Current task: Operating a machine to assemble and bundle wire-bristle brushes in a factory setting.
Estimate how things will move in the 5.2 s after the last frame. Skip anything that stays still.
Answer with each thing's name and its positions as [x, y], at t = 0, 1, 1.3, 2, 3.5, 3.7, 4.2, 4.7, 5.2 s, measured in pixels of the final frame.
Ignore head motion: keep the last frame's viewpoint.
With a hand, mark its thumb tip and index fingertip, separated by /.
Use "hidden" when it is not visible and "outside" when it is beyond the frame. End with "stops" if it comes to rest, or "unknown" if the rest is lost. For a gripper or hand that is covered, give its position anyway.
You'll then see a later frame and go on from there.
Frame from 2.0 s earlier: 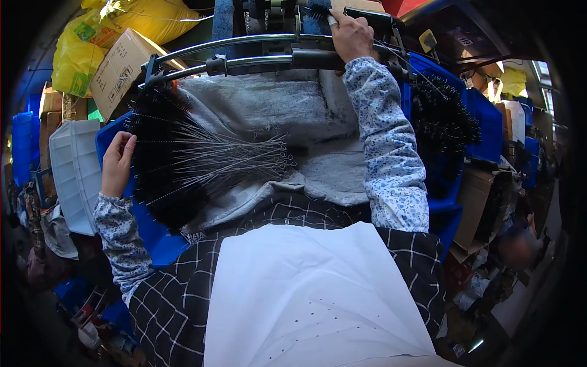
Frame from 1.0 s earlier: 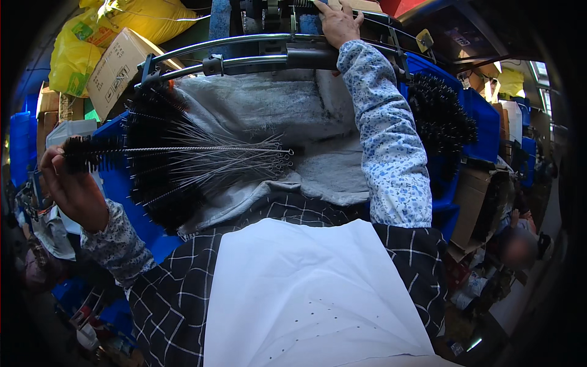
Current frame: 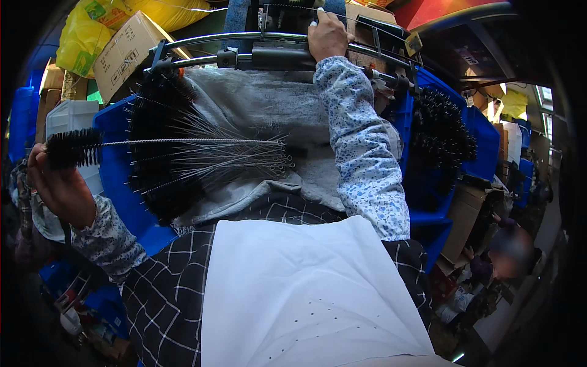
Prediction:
black bristle brush with wire handle: [303, 6] [369, 41] hidden hidden hidden hidden hidden hidden hidden
black bristle brush with wire handle: [105, 144] [191, 101] [254, 101] [341, 26] [301, 8] [338, 13] [365, 50] hidden hidden
black bristle brush with wire handle: hidden hidden hidden [172, 143] [115, 123] [116, 122] [196, 95] [348, 32] [341, 24]
black sliding machine carriage: [280, 58] [323, 62] [323, 62] [323, 62] [274, 60] [312, 56] [328, 64] stops
left hand: [51, 153]/[44, 145] [110, 83]/[124, 68] [203, 79]/[213, 74] [130, 138]/[128, 144] [53, 123]/[55, 110] [49, 124]/[56, 111] [119, 70]/[135, 56] [142, 117]/[140, 107] [133, 163]/[130, 164]
right hand: [312, 23]/[320, 11] [386, 47]/[382, 41] [277, 110]/[263, 99] [333, 24]/[333, 15] [310, 22]/[313, 12] [340, 28]/[347, 16] [387, 59]/[382, 54] [336, 32]/[337, 24] [333, 23]/[333, 12]

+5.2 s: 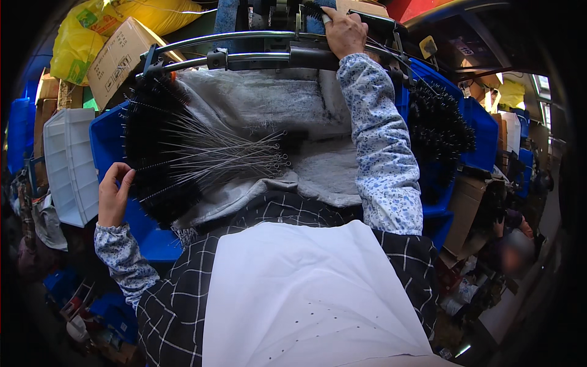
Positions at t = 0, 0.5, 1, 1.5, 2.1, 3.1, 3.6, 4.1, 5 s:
black bristle brush with wire handle: [332, 18] [336, 10] [307, 6] [296, 4] [355, 24] hidden hidden hidden hidden
black bristle brush with wire handle: [171, 162] [137, 138] [63, 157] [112, 124] [180, 90] [335, 21] [338, 11] [315, 7] [340, 9]
black bristle brush with wire handle: hidden hidden hidden hidden hidden hidden [156, 152] [51, 184] [123, 121]
black sliding machine carriage: [315, 58] [315, 57] [287, 54] [273, 56] [318, 59] [318, 59] [318, 58] [292, 55] [318, 57]
left hand: [129, 169]/[126, 170] [80, 141]/[85, 131] [31, 166]/[22, 160] [63, 129]/[49, 117] [95, 85]/[106, 66] [127, 146]/[129, 147] [109, 146]/[113, 148] [27, 205]/[20, 205] [60, 119]/[71, 105]
right hand: [324, 18]/[323, 7] [346, 25]/[356, 11] [318, 22]/[326, 10] [307, 20]/[310, 8] [377, 34]/[373, 31] [329, 20]/[328, 11] [345, 22]/[355, 8] [324, 22]/[331, 9] [357, 15]/[362, 10]

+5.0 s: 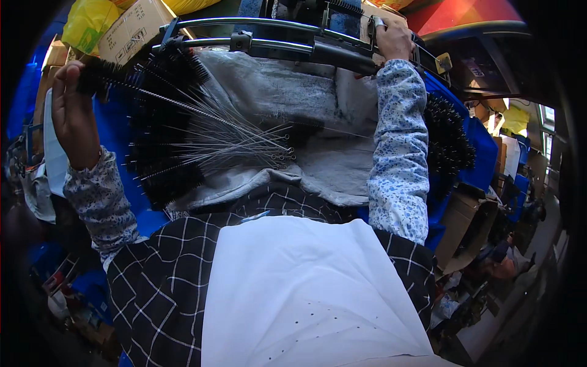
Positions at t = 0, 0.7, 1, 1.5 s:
black bristle brush with wire handle: [136, 88] [270, 76] [361, 24] [357, 17]
left hand: [70, 76]/[84, 63] [219, 53]/[223, 43] [147, 64]/[146, 66] [133, 74]/[132, 77]
right hand: [379, 22]/[384, 18] [281, 81]/[269, 71] [357, 23]/[357, 14] [349, 20]/[351, 7]

